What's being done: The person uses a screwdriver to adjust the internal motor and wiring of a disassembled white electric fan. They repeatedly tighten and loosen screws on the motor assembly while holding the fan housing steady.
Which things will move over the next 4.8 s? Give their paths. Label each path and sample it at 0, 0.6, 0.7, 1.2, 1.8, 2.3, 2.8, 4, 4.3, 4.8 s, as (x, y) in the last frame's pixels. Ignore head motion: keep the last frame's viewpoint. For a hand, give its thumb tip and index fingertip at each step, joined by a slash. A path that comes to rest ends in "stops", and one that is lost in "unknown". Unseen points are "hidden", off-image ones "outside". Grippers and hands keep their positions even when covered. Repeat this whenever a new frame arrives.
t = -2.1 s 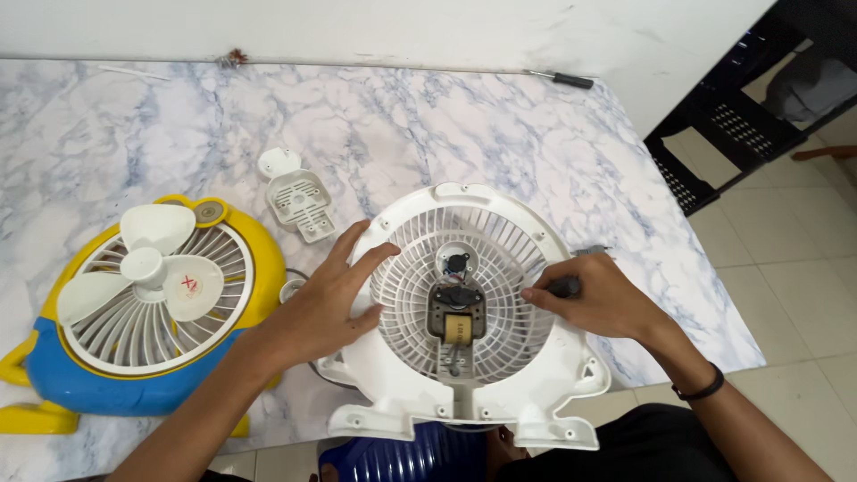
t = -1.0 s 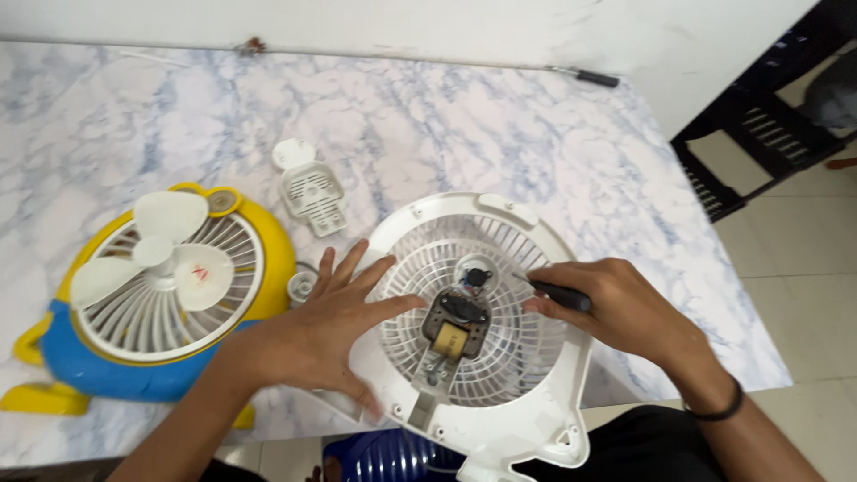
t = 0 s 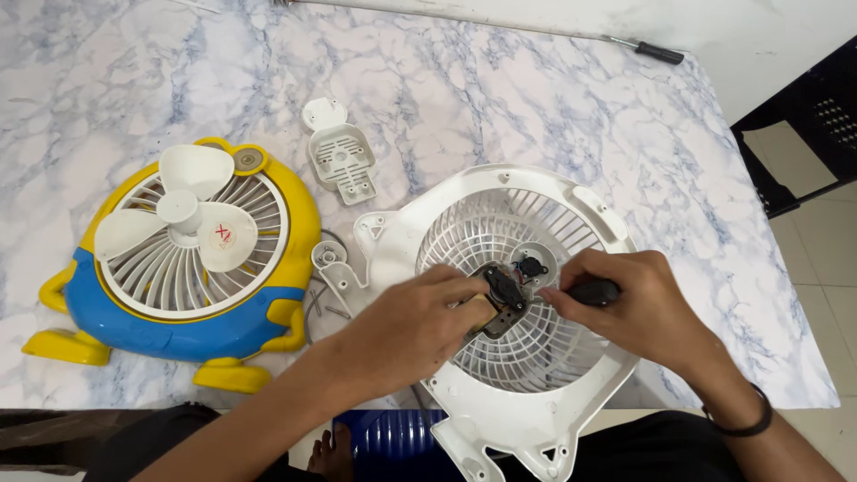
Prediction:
white fan housing with motor: (502, 305) (501, 306) (501, 306) (498, 303) (500, 304) (495, 303) (490, 308) (484, 310) (488, 308) (498, 300)
short black screwdriver: (584, 293) (570, 288) (568, 289) (566, 297) (547, 293) (534, 288) (533, 293) (530, 292) (540, 288) (536, 273)
left hand: (462, 336)/(486, 317) (468, 350)/(483, 339) (469, 351)/(484, 338) (472, 344)/(485, 334) (473, 349)/(486, 337) (469, 343)/(474, 334) (458, 286)/(463, 285) (418, 262)/(436, 225) (462, 301)/(477, 288) (473, 307)/(474, 297)
right hand: (550, 299)/(564, 293) (539, 297)/(554, 290) (537, 302)/(553, 291) (542, 316)/(554, 303) (535, 319)/(539, 308) (519, 284)/(525, 281) (518, 297)/(553, 301) (550, 304)/(522, 294) (542, 292)/(564, 303) (540, 296)/(570, 293)

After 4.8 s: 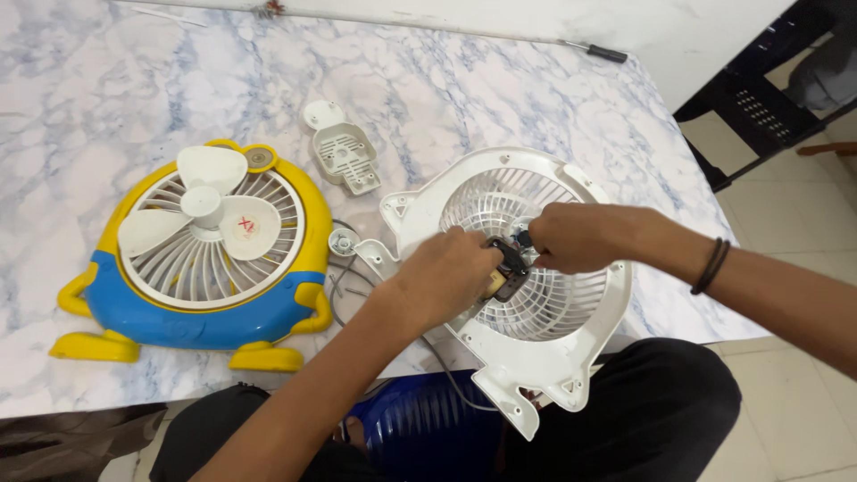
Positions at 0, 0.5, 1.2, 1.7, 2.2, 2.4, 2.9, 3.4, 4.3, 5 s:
white fan housing with motor: (503, 273) (502, 279) (503, 273) (498, 276) (497, 274) (497, 279) (495, 273) (474, 270) (486, 279) (487, 284)
short black screwdriver: (533, 248) (534, 279) (537, 253) (535, 270) (542, 265) (593, 159) (529, 148) stops
long screwdriver with black grip: (597, 51) (597, 51) (597, 51) (597, 51) (597, 51) (597, 51) (597, 51) (597, 51) (634, 141) (523, 224)
left hand: (482, 281)/(481, 273) (439, 232)/(448, 184) (444, 230)/(449, 195) (442, 226)/(453, 191) (444, 221)/(449, 194) (441, 225)/(449, 193) (419, 245)/(416, 187) (403, 287)/(379, 231) (422, 252)/(411, 185) (424, 249)/(417, 189)
right hand: (538, 267)/(564, 262) (566, 285)/(585, 289) (545, 259)/(583, 256) (548, 273)/(568, 277) (548, 269)/(559, 267) (579, 162)/(569, 168) (538, 134)/(533, 128) (596, 91)/(621, 48) (643, 161)/(647, 138) (518, 237)/(512, 229)

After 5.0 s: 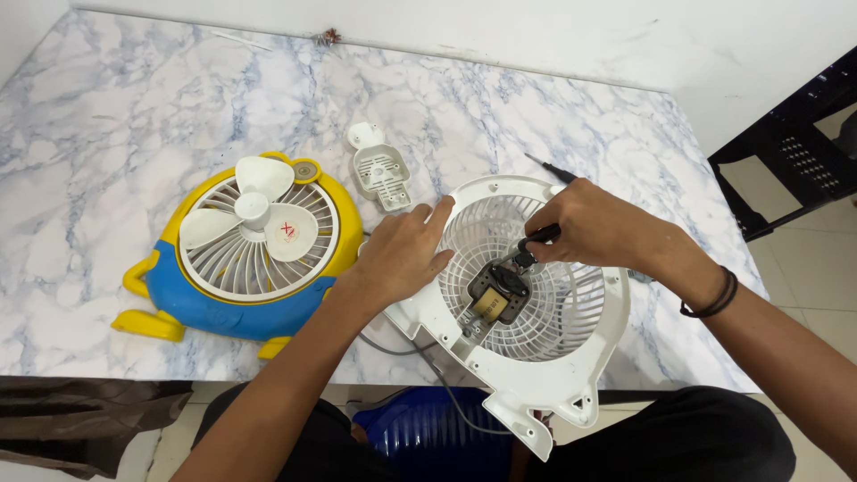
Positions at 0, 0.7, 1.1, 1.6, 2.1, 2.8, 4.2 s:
long screwdriver with black grip: (541, 237) (519, 251) (511, 249) (517, 264) (525, 250) (519, 250) (517, 253)
right hand: (537, 250)/(531, 242) (514, 251)/(544, 247) (515, 258)/(542, 253) (521, 273)/(535, 267) (533, 210)/(527, 257) (517, 212)/(549, 233) (524, 202)/(553, 227)

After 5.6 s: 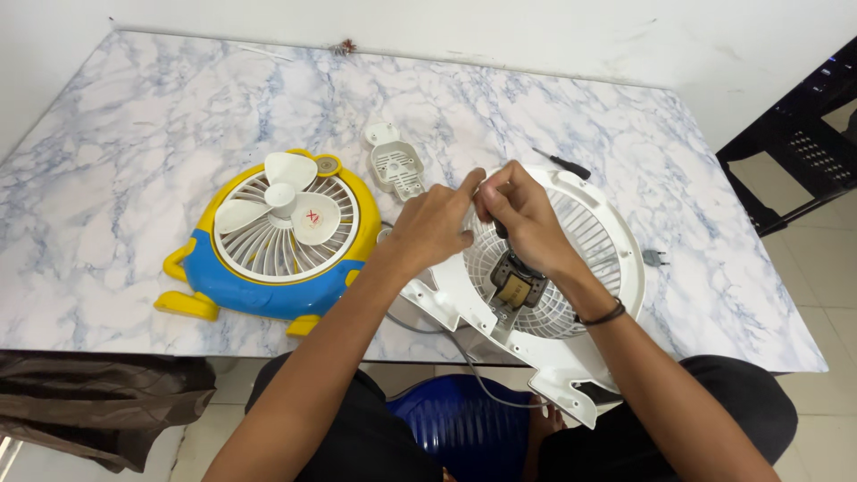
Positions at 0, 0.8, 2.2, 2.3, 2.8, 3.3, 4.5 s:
long screwdriver with black grip: (502, 229) (532, 232) (523, 230) (527, 233) (534, 245) (526, 224) (521, 225)
left hand: (470, 235)/(479, 170) (466, 238)/(474, 175) (463, 235)/(470, 180) stops
right hand: (488, 189)/(490, 199) (527, 184)/(564, 209) (516, 170)/(519, 197) (520, 181)/(517, 206) (544, 196)/(552, 245) (520, 162)/(522, 187) (521, 159)/(525, 198)

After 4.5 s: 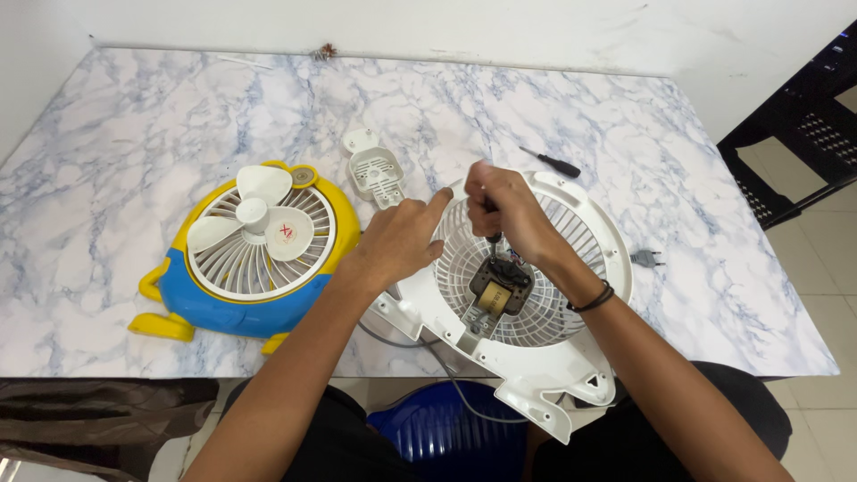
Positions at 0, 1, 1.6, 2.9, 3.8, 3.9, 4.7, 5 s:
long screwdriver with black grip: (493, 233) (508, 231) (503, 239) (509, 242) (505, 240) (508, 234) (501, 244) (502, 242)
left hand: (440, 249)/(444, 192) (439, 245)/(443, 190) (440, 249)/(443, 184) (444, 247)/(450, 189) (441, 248)/(447, 190) (441, 248)/(447, 190) (442, 249)/(445, 208) (441, 250)/(440, 216)
right hand: (487, 164)/(495, 205) (502, 236)/(533, 227) (507, 246)/(506, 235) (504, 234)/(533, 231) (506, 231)/(503, 213) (504, 249)/(454, 203) (499, 245)/(520, 224) (496, 244)/(511, 218)

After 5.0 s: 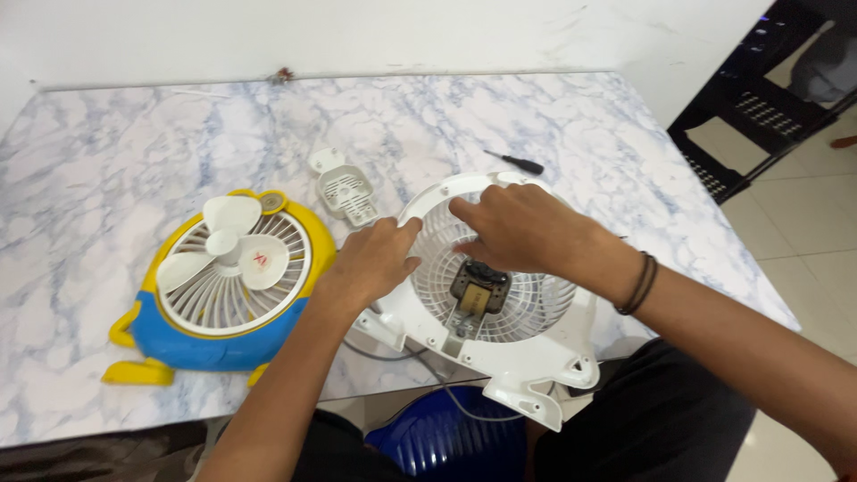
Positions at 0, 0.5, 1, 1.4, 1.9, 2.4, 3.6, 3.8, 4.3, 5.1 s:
long screwdriver with black grip: (475, 249) (474, 250) (473, 246) (474, 251) (472, 243) (475, 248) (479, 243) (477, 244) (483, 240) (615, 188)
left hand: (417, 263)/(413, 229) (418, 264)/(416, 229) (419, 269)/(418, 220) (420, 270)/(419, 221) (419, 272)/(418, 225) (420, 271)/(417, 229) (418, 271)/(414, 234) (418, 271)/(415, 234) (412, 266)/(422, 229) (454, 274)/(457, 270)
right hand: (470, 251)/(482, 225) (470, 240)/(490, 229) (462, 253)/(485, 230) (481, 230)/(489, 229) (479, 239)/(466, 236) (466, 244)/(482, 230) (482, 254)/(476, 231) (488, 239)/(445, 236) (483, 252)/(484, 243) (616, 188)/(619, 178)

